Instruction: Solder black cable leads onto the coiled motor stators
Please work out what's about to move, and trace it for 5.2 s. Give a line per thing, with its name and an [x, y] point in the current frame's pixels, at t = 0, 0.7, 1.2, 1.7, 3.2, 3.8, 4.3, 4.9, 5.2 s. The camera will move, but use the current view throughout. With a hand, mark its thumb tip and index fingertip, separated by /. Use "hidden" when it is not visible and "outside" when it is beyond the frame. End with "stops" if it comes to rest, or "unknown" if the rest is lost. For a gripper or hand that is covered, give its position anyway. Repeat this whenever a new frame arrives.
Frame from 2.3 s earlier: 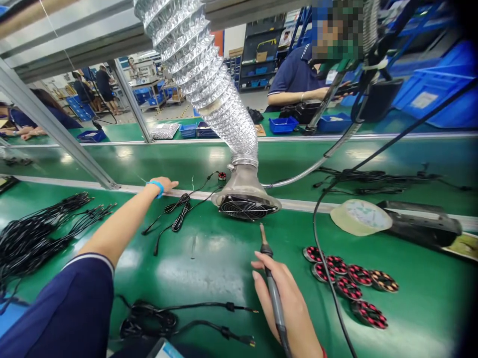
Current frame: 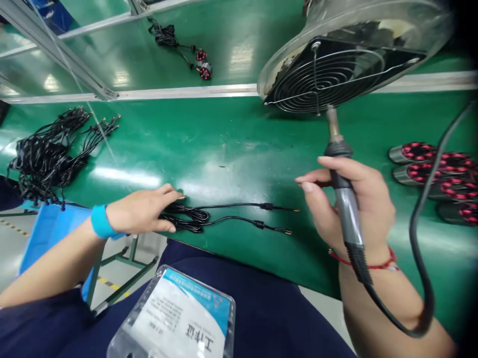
soldering iron: [346, 199] [417, 191] [467, 182] [316, 187] [294, 188] [293, 193] [340, 189] [343, 185] [338, 185]
coiled black cable: [187, 212] [178, 175] [173, 168] stops
coiled black cable: [183, 225] [174, 184] [165, 175] stops
red-coiled motor stator: [411, 153] [411, 153] [416, 147] [294, 172] [270, 183] [269, 186] [293, 178] stops
thin silver solder wire: [108, 149] [117, 108] [191, 101] [178, 120] [189, 115] [198, 113] [199, 117] [190, 127] [190, 123]
left hand: [171, 224]/[182, 198] [168, 173]/[176, 157] [239, 176]/[232, 180] [237, 184]/[239, 185] [267, 177]/[257, 177] [270, 171]/[262, 173] [278, 183]/[268, 179] [289, 184]/[268, 189] [277, 179]/[268, 183]
right hand: [304, 185]/[313, 159] [377, 177]/[377, 150] [424, 180]/[428, 152] [301, 184]/[297, 163] [264, 191]/[275, 168] [263, 193]/[272, 172] [282, 187]/[326, 161] [277, 190]/[324, 165] [277, 189]/[323, 161]

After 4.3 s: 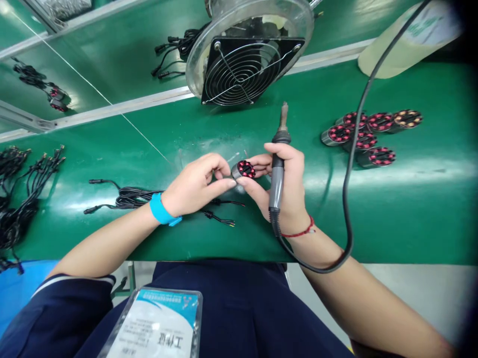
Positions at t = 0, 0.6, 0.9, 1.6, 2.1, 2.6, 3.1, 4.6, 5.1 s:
soldering iron: [278, 171] [277, 169] [275, 168] [251, 177] [248, 175] [248, 177] [250, 178] [270, 156] [277, 164]
red-coiled motor stator: [243, 170] [243, 174] [243, 173] [232, 175] [232, 175] [233, 176] [235, 174] [239, 174] [239, 174]
bundle of black cables: [179, 55] [179, 55] [179, 55] [179, 55] [179, 55] [179, 55] [179, 55] [92, 64] outside
thin silver solder wire: [142, 135] [135, 147] [135, 143] [133, 144] [141, 129] [136, 136] [134, 134] hidden hidden
left hand: [232, 179]/[224, 177] [240, 178]/[226, 186] [231, 175]/[225, 181] [216, 162]/[214, 165] [222, 164]/[213, 173] [221, 167]/[218, 170] [214, 154]/[210, 164] [146, 57]/[141, 53] outside
right hand: [235, 182]/[262, 149] [233, 186]/[258, 155] [232, 185]/[258, 151] [235, 181]/[232, 159] [231, 182]/[230, 157] [232, 183]/[230, 159] [237, 182]/[231, 160] [253, 158]/[254, 144] [252, 168]/[259, 146]

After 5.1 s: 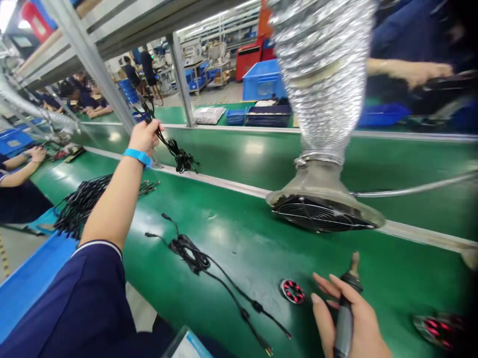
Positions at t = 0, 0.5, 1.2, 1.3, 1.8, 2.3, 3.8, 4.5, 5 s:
soldering iron: [347, 313] [346, 315] [345, 318] [349, 323] [345, 335] [350, 326] [351, 330] [324, 311] outside
coiled black cable: [193, 251] [193, 251] [193, 251] [195, 246] [205, 253] [211, 253] [216, 255] [200, 244] [202, 244]
red-coiled motor stator: [292, 291] [292, 291] [292, 291] [292, 291] [296, 291] [300, 294] [303, 293] [297, 290] [296, 288]
bundle of black cables: [168, 144] [114, 182] [143, 201] [143, 201] hidden hidden hidden hidden hidden
thin silver solder wire: hidden hidden [206, 180] [232, 200] [221, 211] [226, 211] [240, 210] [217, 208] [217, 209]
left hand: [164, 123]/[164, 123] [123, 175]/[120, 178] [226, 241]/[226, 241] [249, 292]/[253, 287] [281, 290]/[273, 287] [283, 286]/[280, 279] [295, 298]/[276, 305] [272, 269]/[269, 272] [271, 267]/[270, 272]

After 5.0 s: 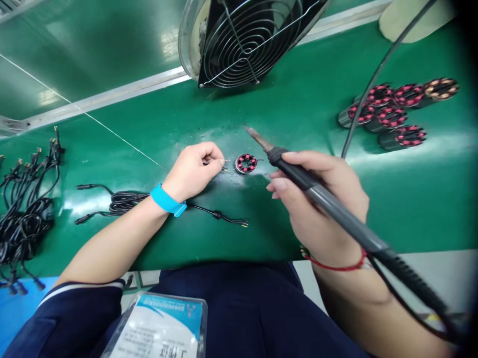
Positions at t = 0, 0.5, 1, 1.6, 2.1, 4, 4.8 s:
soldering iron: [329, 202] [327, 203] [325, 204] [295, 174] [260, 164] [344, 229] [330, 211]
thin silver solder wire: [123, 140] [132, 146] [134, 146] [130, 143] [125, 141] [139, 139] [143, 144]
left hand: [220, 163]/[220, 168] [219, 162]/[221, 168] [219, 162]/[221, 168] [220, 161]/[221, 166] [221, 160]/[222, 166] [222, 170]/[223, 177] [222, 169]/[224, 175]
right hand: [276, 180]/[284, 158] [270, 187]/[281, 178] [277, 186]/[285, 177] [252, 159]/[243, 137] [238, 163]/[228, 137] [279, 208]/[294, 191] unknown

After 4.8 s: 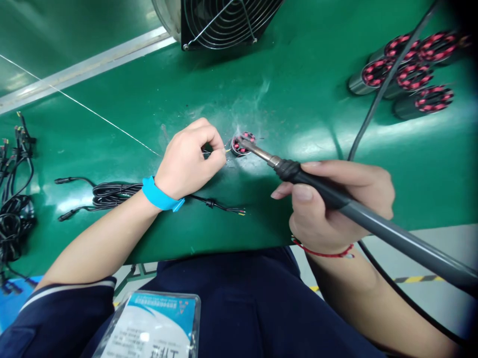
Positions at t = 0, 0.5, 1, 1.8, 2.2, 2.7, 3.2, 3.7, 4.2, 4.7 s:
soldering iron: [340, 190] [329, 175] [262, 146] [276, 146] [283, 149] [270, 156] [271, 148] [335, 204] [348, 205] [352, 203]
thin silver solder wire: [116, 125] [111, 122] [105, 121] [105, 112] [104, 111] [114, 99] [117, 107] [121, 108] [127, 113] [128, 112]
left hand: [214, 152]/[215, 159] [214, 151]/[216, 156] [221, 144]/[220, 152] [222, 141]/[223, 146] [231, 147]/[226, 153] [218, 149]/[224, 158] [215, 149]/[221, 155] stops

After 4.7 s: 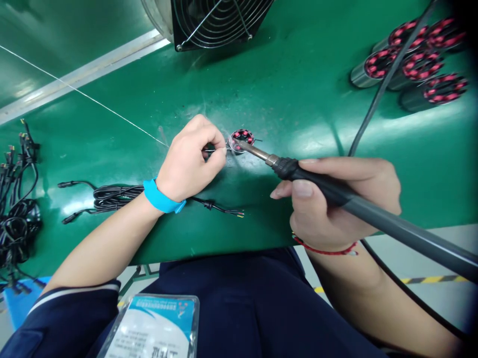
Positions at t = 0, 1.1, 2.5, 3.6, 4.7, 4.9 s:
soldering iron: [353, 203] [275, 151] [254, 149] [257, 143] [385, 84] [367, 103]
coiled black cable: [119, 191] [113, 194] [110, 193] [103, 193] [97, 192] [97, 192]
red-coiled motor stator: [241, 141] [241, 141] [237, 147] [233, 138] [180, 97] [180, 97]
red-coiled motor stator: [372, 70] [372, 70] [372, 70] [372, 70] [372, 60] [345, 91]
thin silver solder wire: [123, 116] [115, 115] [107, 115] [89, 118] [70, 120] [70, 120]
left hand: [215, 149]/[217, 157] [216, 147]/[217, 154] [219, 143]/[211, 153] [209, 135]/[209, 142] [217, 170]/[213, 177] [213, 159]/[211, 169]
right hand: [279, 185]/[293, 166] [243, 150]/[227, 123] [236, 153]/[221, 120] [235, 138]/[227, 102] [353, 94]/[356, 62] [328, 102]/[331, 77]

